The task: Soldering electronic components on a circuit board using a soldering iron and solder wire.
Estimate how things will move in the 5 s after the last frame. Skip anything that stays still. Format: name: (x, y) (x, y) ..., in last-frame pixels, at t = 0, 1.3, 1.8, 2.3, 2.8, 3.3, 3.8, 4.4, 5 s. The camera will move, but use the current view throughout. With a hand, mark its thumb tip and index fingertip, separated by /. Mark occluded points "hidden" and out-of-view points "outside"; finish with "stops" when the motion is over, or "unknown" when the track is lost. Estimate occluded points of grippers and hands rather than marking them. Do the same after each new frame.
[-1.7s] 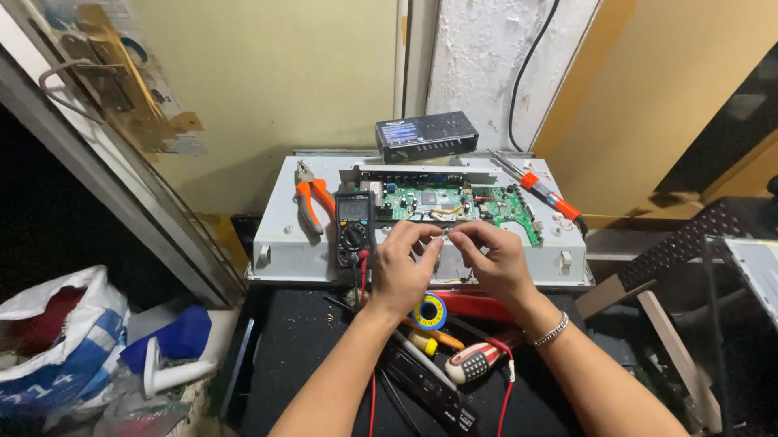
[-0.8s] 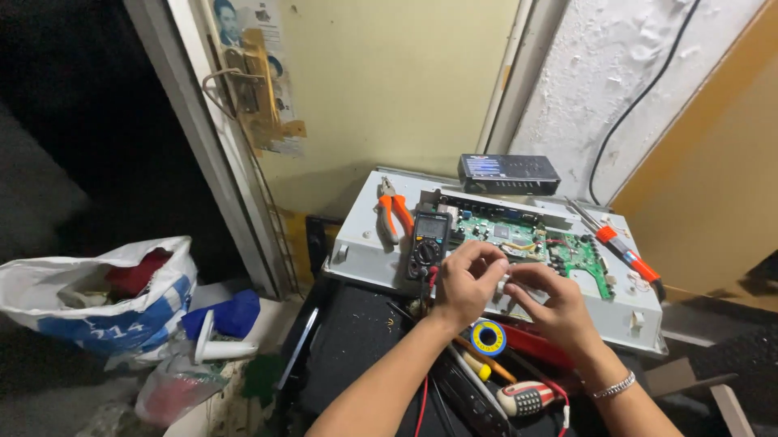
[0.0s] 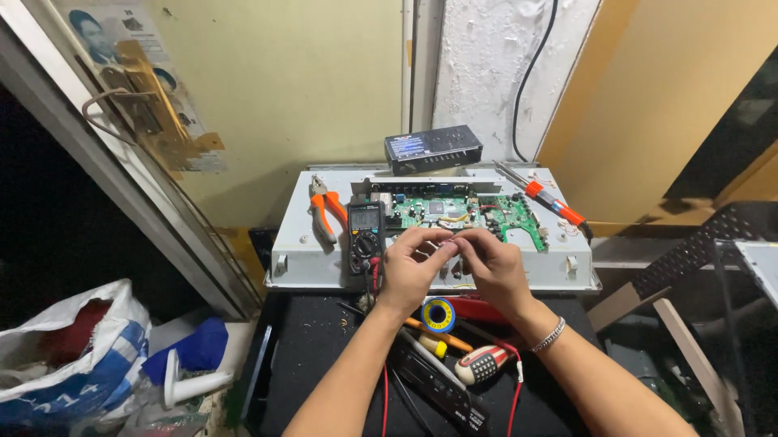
left hand: (457, 245)/(452, 232) (443, 241)/(436, 233) (457, 254)/(455, 248) (457, 251)/(457, 248) (458, 251)/(459, 244) (455, 251)/(457, 246) stops
right hand: (459, 240)/(452, 242) (465, 244)/(458, 240) (467, 242)/(460, 229) (462, 244)/(460, 240) (464, 242)/(464, 240) (468, 245)/(464, 232) (464, 246)/(459, 240) (470, 241)/(466, 229) (464, 243)/(461, 242)

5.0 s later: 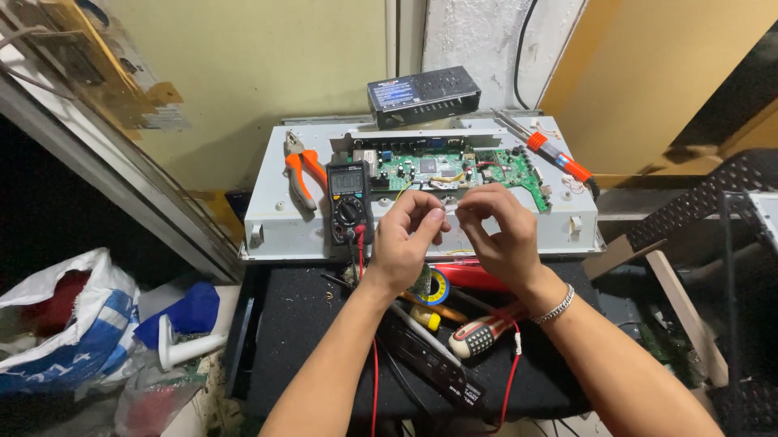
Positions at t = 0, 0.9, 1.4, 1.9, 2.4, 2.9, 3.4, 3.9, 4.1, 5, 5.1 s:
thin wire harness with small green circuit board: (450, 209) (446, 206) (443, 209) (447, 207) (433, 197) (417, 190) (409, 188) (431, 217) stops
red utility knife: (474, 276) (474, 276) (474, 276) (474, 276) (474, 276) (449, 277) (457, 249) (482, 198) (469, 213) (458, 221) (453, 220)
left hand: (439, 211)/(445, 212) (441, 212)/(447, 212) (433, 208)/(440, 213) (443, 212)/(440, 213) (428, 200)/(433, 199) (417, 195)/(419, 190) (412, 195)/(414, 186) (427, 219)/(432, 219) (426, 221)/(428, 219) stops
right hand: (460, 206)/(456, 205) (461, 210)/(449, 197) (454, 211)/(449, 207) (458, 204)/(451, 204) (463, 201)/(457, 200) (459, 281)/(454, 266) (460, 266)/(463, 248) (484, 212)/(480, 197) (472, 229)/(468, 211) (469, 232)/(463, 225) (471, 232)/(459, 223)

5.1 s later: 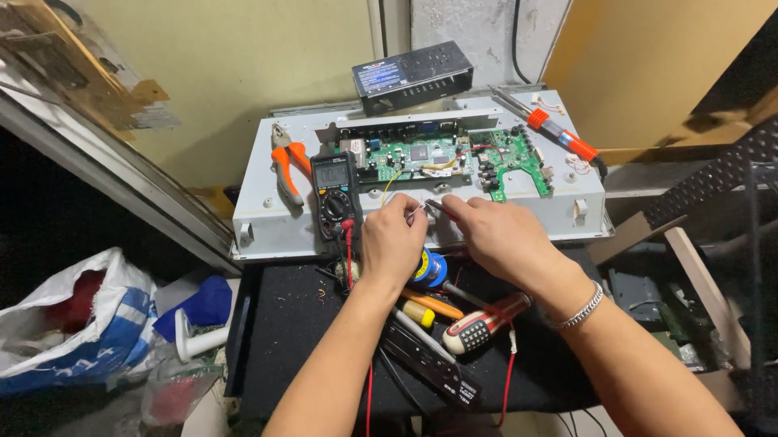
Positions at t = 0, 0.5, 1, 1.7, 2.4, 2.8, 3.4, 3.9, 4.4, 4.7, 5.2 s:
thin wire harness with small green circuit board: (421, 206) (420, 207) (425, 207) (410, 189) (406, 186) (415, 187) (435, 200) (395, 189) (390, 179) (405, 183) (418, 190)
red utility knife: (445, 210) (436, 211) (439, 212) (474, 220) (468, 266) (468, 266) (468, 266) (461, 261) (469, 254) (450, 198) (435, 203)
left hand: (418, 213)/(420, 213) (419, 213)/(419, 214) (421, 214)/(422, 215) (413, 196)/(410, 198) (406, 191)/(407, 191) (415, 191)/(415, 189) (426, 204)/(436, 204) (390, 193)/(396, 188) (390, 188)/(391, 182) (402, 192)/(404, 188) (415, 197)/(421, 193)
right hand: (466, 221)/(454, 212) (465, 223)/(448, 213) (457, 228)/(445, 214) (474, 228)/(467, 216) (434, 210)/(433, 206) (428, 216)/(437, 219) (449, 194)/(440, 193) (459, 271)/(465, 256) (466, 263)/(467, 243) (450, 209)/(435, 191) (439, 211)/(426, 186)

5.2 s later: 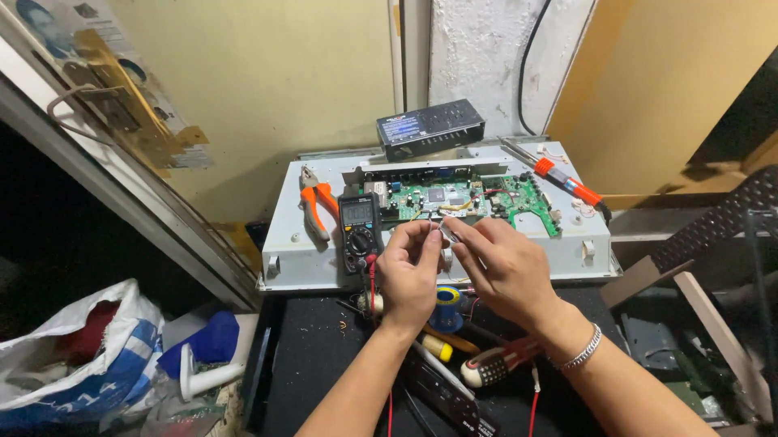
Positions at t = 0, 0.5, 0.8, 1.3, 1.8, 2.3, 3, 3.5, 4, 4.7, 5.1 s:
red utility knife: (456, 237) (496, 244) (497, 220) (494, 243) (491, 243) (493, 214) (490, 243) (492, 215) (493, 236) (516, 216) (492, 207)
right hand: (458, 245)/(446, 223) (449, 242)/(440, 215) (481, 222)/(472, 193) (454, 246)/(444, 216) (452, 244)/(442, 215) (485, 218)/(473, 187) (450, 243)/(441, 217) (482, 224)/(472, 191) (454, 241)/(445, 211) (477, 205)/(475, 177) (485, 219)/(482, 188)

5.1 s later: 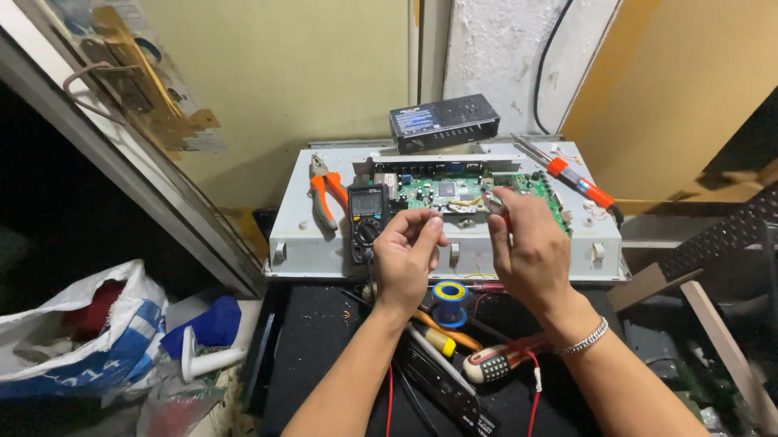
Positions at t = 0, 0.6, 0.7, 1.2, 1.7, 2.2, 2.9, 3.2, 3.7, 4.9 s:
thin wire harness with small green circuit board: (438, 214) (451, 222) (452, 223) (463, 231) (472, 234) (439, 218) (451, 226) (437, 218) stops
red utility knife: (501, 205) (486, 232) (486, 238) (487, 246) (510, 243) (481, 232) (528, 241) (488, 220) (499, 245) (501, 240)
left hand: (437, 220)/(442, 217) (447, 227)/(460, 231) (450, 228)/(465, 233) (455, 232)/(466, 240) (464, 237)/(468, 233) (443, 225)/(451, 226) (458, 237)/(463, 236) (442, 225)/(448, 225) stops
right hand: (493, 217)/(491, 186) (474, 229)/(472, 211) (472, 233)/(466, 214) (473, 238)/(465, 232) (481, 231)/(474, 240) (476, 237)/(465, 219) (480, 211)/(493, 207) (479, 229)/(477, 215) (455, 239)/(458, 224) (457, 240)/(459, 223)

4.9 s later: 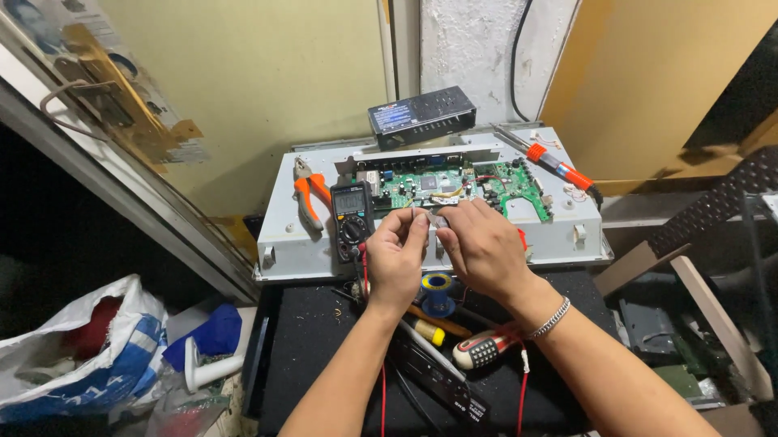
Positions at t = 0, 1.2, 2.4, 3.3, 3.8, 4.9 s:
thin wire harness with small green circuit board: (422, 212) (422, 211) (424, 212) (422, 212) (432, 216) (439, 219)
red utility knife: (479, 229) (482, 230) (482, 230) (472, 280) stops
left hand: (423, 217)/(430, 215) (422, 218)/(428, 214) (422, 218)/(429, 216) (418, 213)/(425, 212) (434, 223)/(439, 221) (440, 224)/(446, 225)
right hand: (438, 232)/(440, 215) (440, 232)/(442, 215) (440, 233)/(442, 216) (445, 233)/(457, 233) (460, 213)/(448, 205) (453, 221)/(448, 222)

